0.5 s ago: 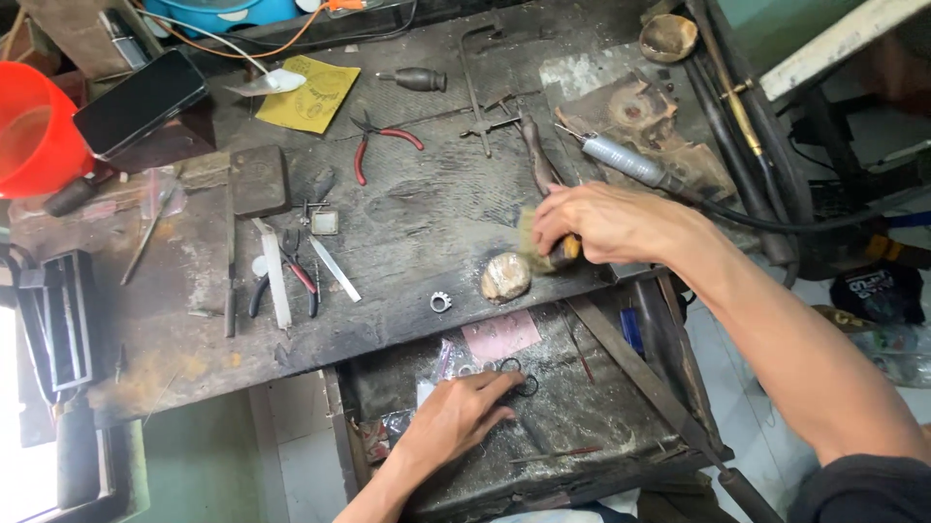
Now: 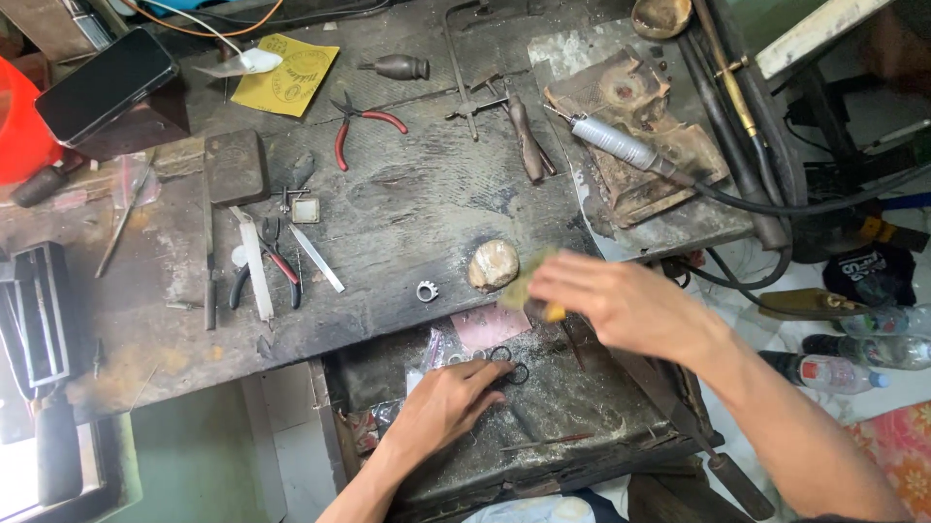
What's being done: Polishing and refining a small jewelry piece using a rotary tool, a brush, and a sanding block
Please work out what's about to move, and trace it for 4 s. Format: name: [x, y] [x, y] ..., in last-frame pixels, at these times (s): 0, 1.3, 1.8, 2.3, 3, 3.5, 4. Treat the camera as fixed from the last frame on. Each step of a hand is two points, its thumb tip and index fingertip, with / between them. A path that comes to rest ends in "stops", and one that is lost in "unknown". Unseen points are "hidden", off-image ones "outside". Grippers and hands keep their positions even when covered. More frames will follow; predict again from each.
small brush with yellow handle: [532, 293] [519, 161] [536, 222] [582, 228] [571, 226] [498, 233] [428, 239]
silver ring: [426, 292] [426, 292] [426, 292] [426, 292] [426, 292] [421, 336] [416, 379]
jeweler's saw with wooden handle: [503, 96] [454, 87] [449, 90] [438, 90] stops
left hand: [503, 393]/[507, 367] [447, 163]/[443, 147] [428, 161]/[443, 142] [443, 185]/[420, 134] [417, 205]/[408, 175] [417, 308]/[429, 282] [410, 385]/[419, 375]
right hand: [607, 288]/[530, 296] [558, 194]/[526, 175] [589, 241]/[538, 244] [615, 250]/[588, 230] [596, 245]/[555, 231] [557, 295]/[525, 268] [455, 272]/[409, 228]

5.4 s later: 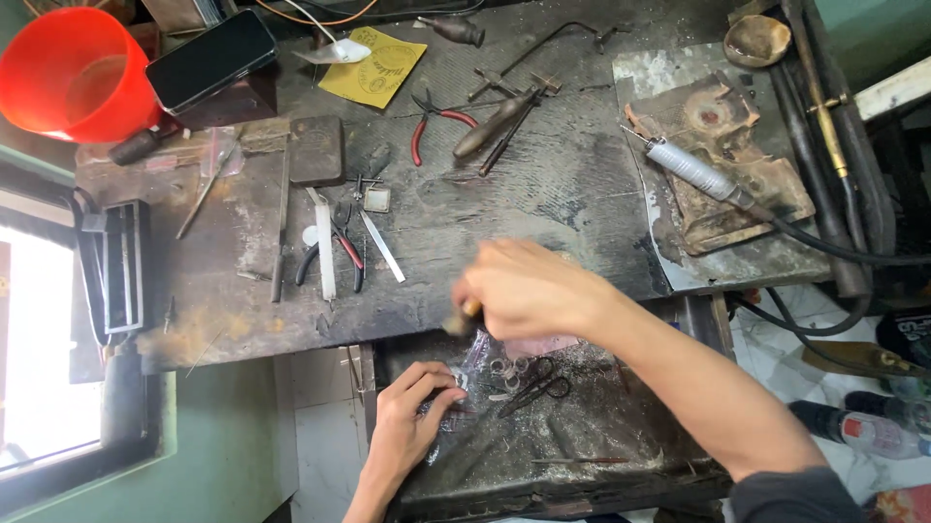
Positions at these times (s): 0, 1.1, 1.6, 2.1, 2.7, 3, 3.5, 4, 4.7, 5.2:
small brush with yellow handle: [463, 314] [540, 266] [547, 306] [616, 272] [585, 251] [552, 255] [503, 260] [462, 265] [505, 333] [531, 340]
silver ring: [460, 381] [462, 378] [462, 376] [462, 374] [461, 375] [459, 374] [458, 378] [443, 366] [443, 352] [472, 341]
left hand: [460, 388]/[457, 390] [463, 390]/[463, 387] [455, 385]/[464, 383] [461, 387]/[463, 386] [454, 383]/[462, 380] [454, 385]/[462, 378] [461, 390]/[454, 387] [434, 372]/[446, 343] [462, 373]/[448, 324] [495, 347]/[484, 293]
right hand: [492, 292]/[466, 325] [589, 261]/[532, 266] [594, 319]/[548, 307] [644, 290]/[603, 284] [612, 268]/[578, 254] [544, 215]/[534, 205] [539, 319]/[479, 253] [529, 270]/[459, 265] [571, 358]/[526, 332] [585, 347]/[568, 328]

